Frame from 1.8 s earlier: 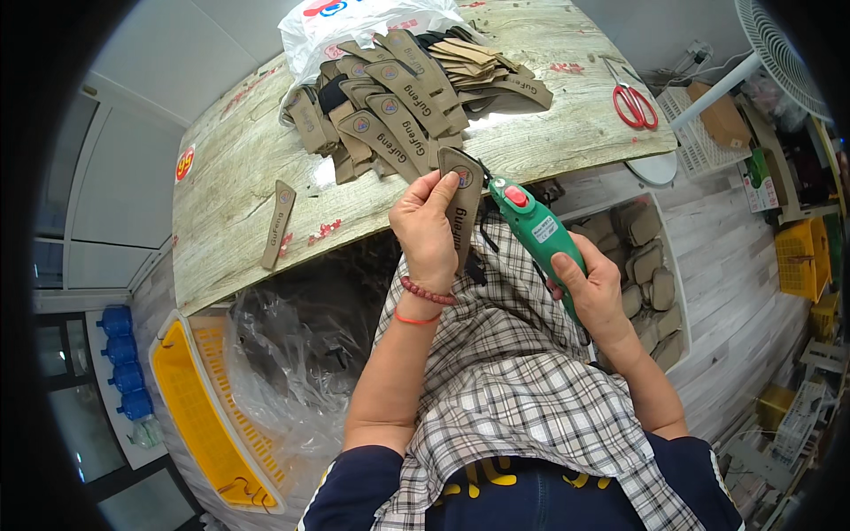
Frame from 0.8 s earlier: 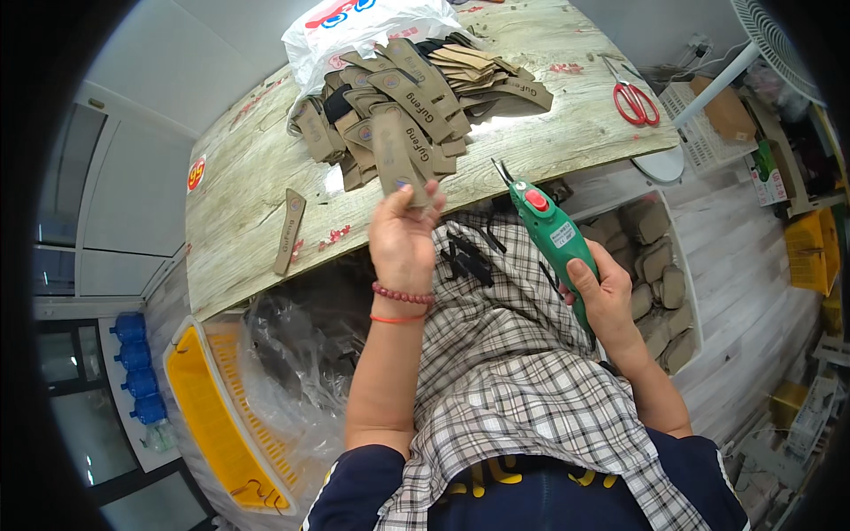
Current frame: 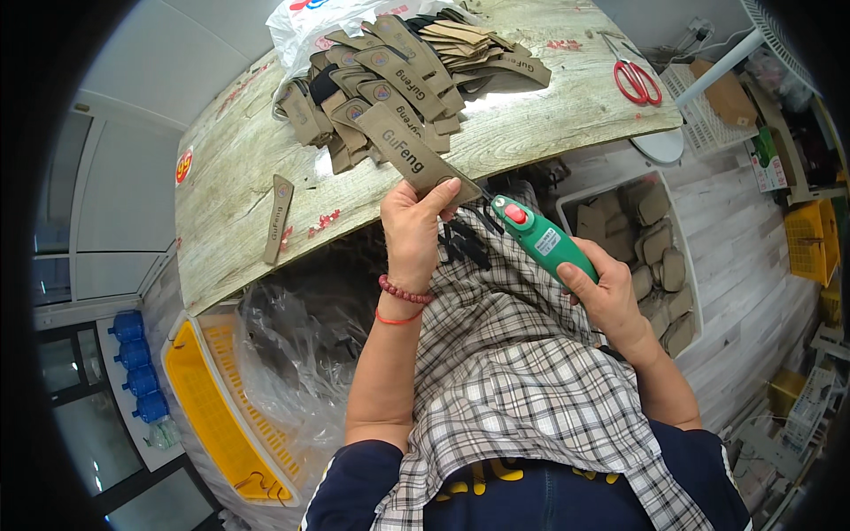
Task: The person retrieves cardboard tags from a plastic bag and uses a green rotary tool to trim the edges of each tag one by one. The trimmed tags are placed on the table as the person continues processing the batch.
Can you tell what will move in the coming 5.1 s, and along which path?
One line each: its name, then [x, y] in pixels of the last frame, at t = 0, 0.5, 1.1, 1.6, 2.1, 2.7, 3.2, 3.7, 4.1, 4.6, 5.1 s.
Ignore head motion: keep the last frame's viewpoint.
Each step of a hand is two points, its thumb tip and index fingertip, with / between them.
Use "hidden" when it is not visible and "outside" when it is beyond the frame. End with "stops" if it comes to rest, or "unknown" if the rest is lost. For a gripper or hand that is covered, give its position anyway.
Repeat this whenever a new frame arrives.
green rotary trimming tool: [542, 240] [542, 237] [549, 218] [539, 212] [526, 195] [555, 206] [552, 213] [551, 205] [569, 201] [548, 226] [546, 231]
brown GuFeng tag: [413, 155] [432, 163] [298, 216] [288, 214] stops
brown GuFeng tag: [402, 114] [402, 114] [402, 114] [396, 115] [445, 146] [499, 183] [465, 179] [476, 190] [404, 97] [424, 156] [413, 135]
left hand: [453, 182]/[453, 181] [467, 194]/[469, 194] [322, 193]/[330, 193] [377, 96]/[360, 102] [402, 123]/[399, 125] [466, 149]/[470, 149] [454, 145]/[461, 141] [473, 164]/[472, 165] [379, 133]/[378, 132] [465, 169]/[461, 164] [461, 166]/[459, 159]
right hand: [560, 267]/[561, 247] [562, 264]/[558, 244] [564, 238]/[555, 230] [556, 232]/[550, 224] [542, 223]/[543, 203] [571, 231]/[563, 212] [571, 241]/[561, 220] [571, 231]/[561, 212] [583, 227]/[573, 210] [563, 250]/[560, 235] [563, 254]/[563, 236]

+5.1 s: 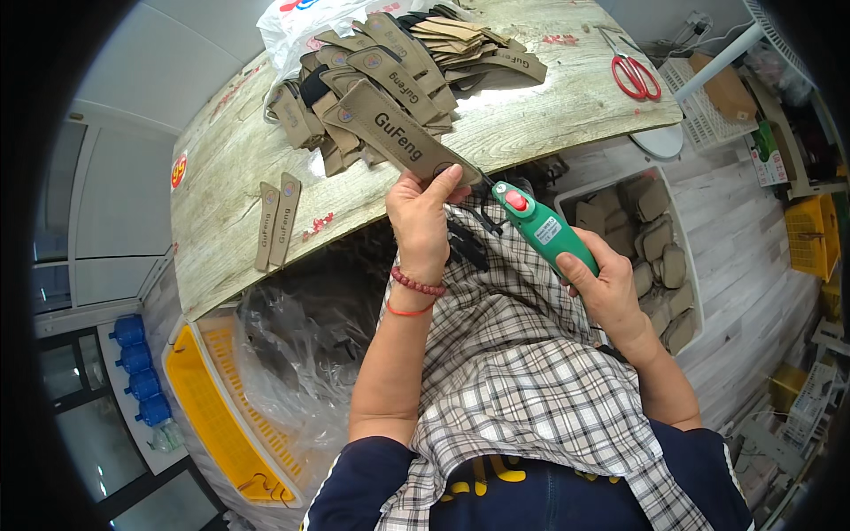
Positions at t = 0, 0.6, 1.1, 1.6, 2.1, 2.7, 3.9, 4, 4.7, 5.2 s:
green rotary trimming tool: [543, 232] [546, 232] [547, 226] [537, 217] [535, 215] [522, 199] [550, 210] [550, 210] [552, 203] [550, 214]
brown GuFeng tag: [402, 138] [410, 134] [426, 140] [433, 149] [281, 217] stops
brown GuFeng tag: [359, 125] [359, 125] [359, 125] [359, 125] [359, 125] [374, 131] [459, 176] [459, 175] [476, 194] [424, 166]
left hand: [454, 167]/[452, 160] [458, 168]/[455, 162] [472, 177]/[471, 173] [481, 190]/[482, 185] [330, 165]/[334, 163] [361, 114]/[355, 119] [446, 148]/[445, 140] [446, 148]/[446, 140] [469, 168]/[469, 166] [443, 164]/[446, 163]
right hand: [561, 256]/[561, 236] [562, 255]/[560, 238] [565, 252]/[561, 235] [555, 242]/[549, 226] [551, 235]/[545, 224] [540, 223]/[535, 208] [567, 234]/[557, 221] [566, 235]/[556, 221] [572, 227]/[561, 213] [567, 238]/[559, 222]

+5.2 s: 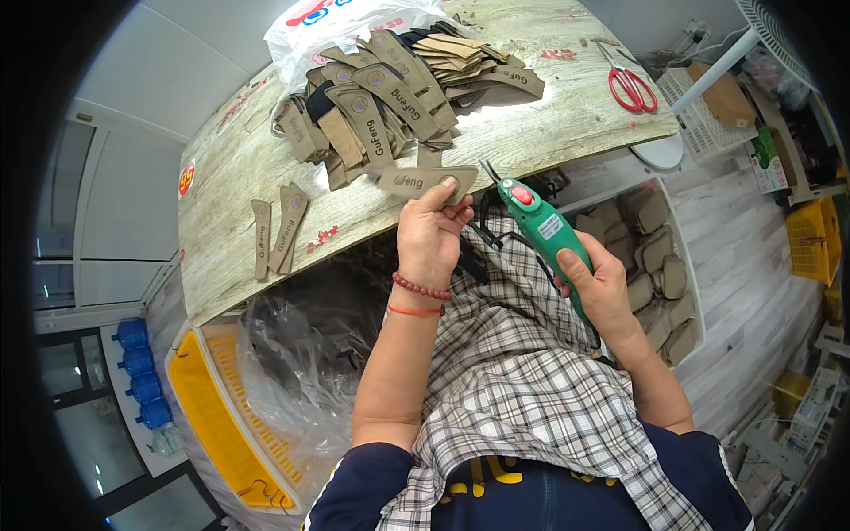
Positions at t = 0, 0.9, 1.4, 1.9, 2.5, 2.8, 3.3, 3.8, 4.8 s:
green rotary trimming tool: [546, 228] [543, 242] [543, 239] [518, 216] [535, 219] [530, 217] [529, 210] [545, 219] [542, 213]
brown GuFeng tag: [425, 182] [420, 155] [431, 160] [422, 176] [297, 226] stops
brown GuFeng tag: [369, 126] [369, 126] [369, 126] [369, 126] [367, 118] [372, 127] [452, 172] [479, 178] [463, 194]
left hand: [444, 180]/[447, 179] [454, 180]/[452, 178] [464, 188]/[465, 186] [454, 199]/[453, 195] [375, 113]/[349, 120] [371, 110]/[355, 121] [416, 142]/[417, 142] [442, 150]/[442, 150] [452, 168]/[457, 164]
right hand: [563, 252]/[555, 236] [562, 266]/[559, 248] [563, 261]/[558, 244] [541, 239]/[533, 228] [548, 236]/[543, 228] [543, 237]/[538, 225] [542, 231]/[537, 219] [558, 243]/[552, 228] [559, 239]/[550, 225]

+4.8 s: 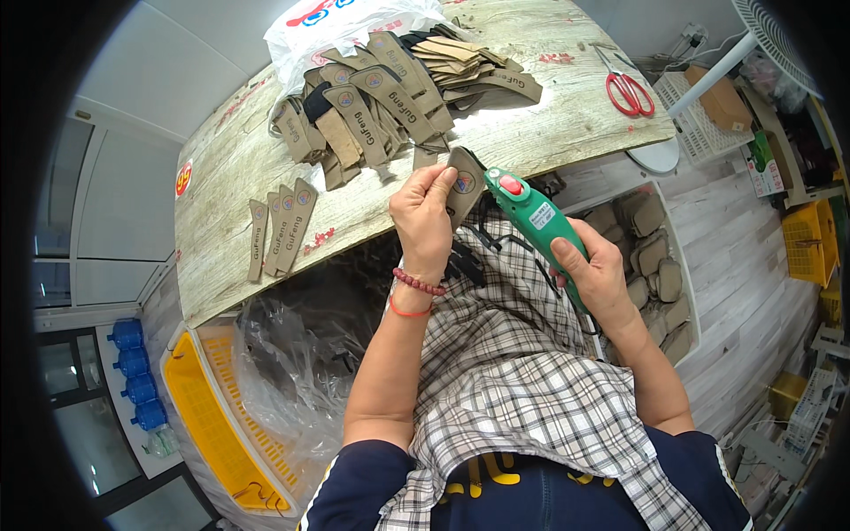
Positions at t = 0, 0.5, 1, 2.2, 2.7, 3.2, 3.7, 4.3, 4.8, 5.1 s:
green rotary trimming tool: [538, 216] [532, 207] [533, 210] [542, 221] [545, 220] [537, 222] [544, 216] [544, 216] [554, 215] [562, 216]
brown GuFeng tag: [460, 196] [318, 211] [291, 226] [291, 226] [291, 226] [291, 226] hidden hidden hidden hidden
brown GuFeng tag: [359, 121] [359, 121] [358, 106] [482, 185] [469, 202] [461, 198] [293, 208] [291, 229] stops
brown GuFeng tag: [393, 100] [393, 100] [393, 100] [393, 100] [393, 100] [393, 100] [393, 100] [414, 96] [486, 156] [504, 168]
left hand: [449, 171]/[453, 167] [317, 185]/[321, 184] [359, 98]/[339, 109] [449, 155]/[450, 158] [456, 168]/[457, 162] [456, 173]/[457, 166] [305, 185]/[293, 178] [412, 85]/[398, 88] [452, 129]/[440, 131] [472, 140]/[460, 142]
right hand: [555, 242]/[546, 228] [548, 227]/[540, 216] [546, 230]/[540, 219] [556, 246]/[549, 229] [562, 243]/[552, 229] [556, 247]/[546, 231] [558, 234]/[550, 225] [557, 235]/[552, 224] [564, 240]/[559, 224] [575, 241]/[566, 227]

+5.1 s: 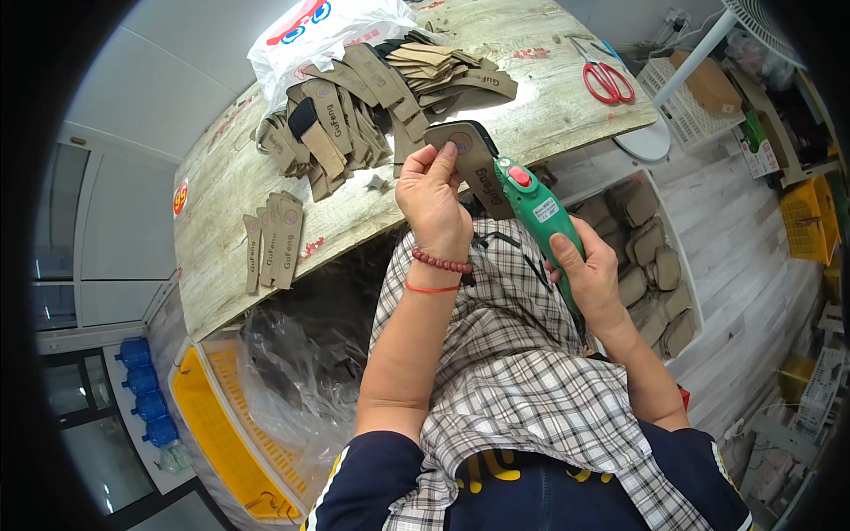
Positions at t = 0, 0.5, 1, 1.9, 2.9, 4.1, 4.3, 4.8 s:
green rotary trimming tool: [542, 211] [542, 211] [537, 218] [511, 220] [488, 217] [514, 231] [516, 228] [522, 225]
brown GuFeng tag: [477, 167] [469, 195] [451, 183] [404, 196] [290, 243] stops
brown GuFeng tag: [329, 114] [329, 114] [329, 114] [329, 114] [344, 173] [444, 194] [450, 193] [449, 222]
left hand: [448, 143]/[437, 146] [450, 159]/[447, 158] [443, 155]/[444, 150] [384, 173]/[385, 170] [319, 155]/[324, 152] [420, 170]/[421, 173] [430, 176]/[433, 175] [439, 185]/[449, 183]
right hand: [555, 235]/[548, 221] [558, 234]/[548, 221] [555, 243]/[546, 231] [526, 241]/[523, 226] [503, 237]/[502, 221] [529, 255]/[526, 235] [532, 251]/[528, 234] [538, 248]/[533, 231]

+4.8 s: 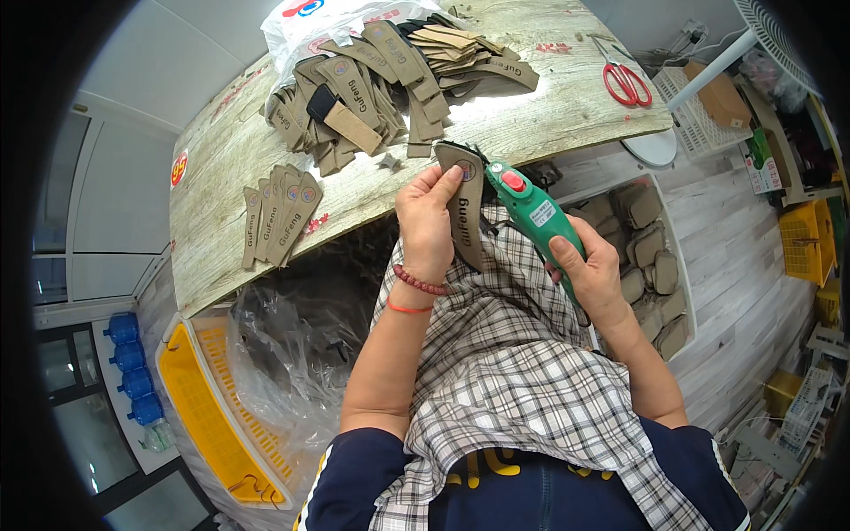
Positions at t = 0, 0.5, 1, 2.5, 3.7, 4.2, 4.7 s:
brown GuFeng tag: [465, 206] [454, 187] [403, 189] [287, 217] stops
brown GuFeng tag: [345, 122] [345, 122] [345, 122] [480, 162] [476, 187] [305, 191] [292, 222]
left hand: [456, 167]/[466, 167] [445, 164]/[453, 167] [390, 172]/[394, 176] [448, 137]/[452, 133] [469, 164]/[469, 163] [307, 161]/[304, 156] [347, 75]/[328, 82]

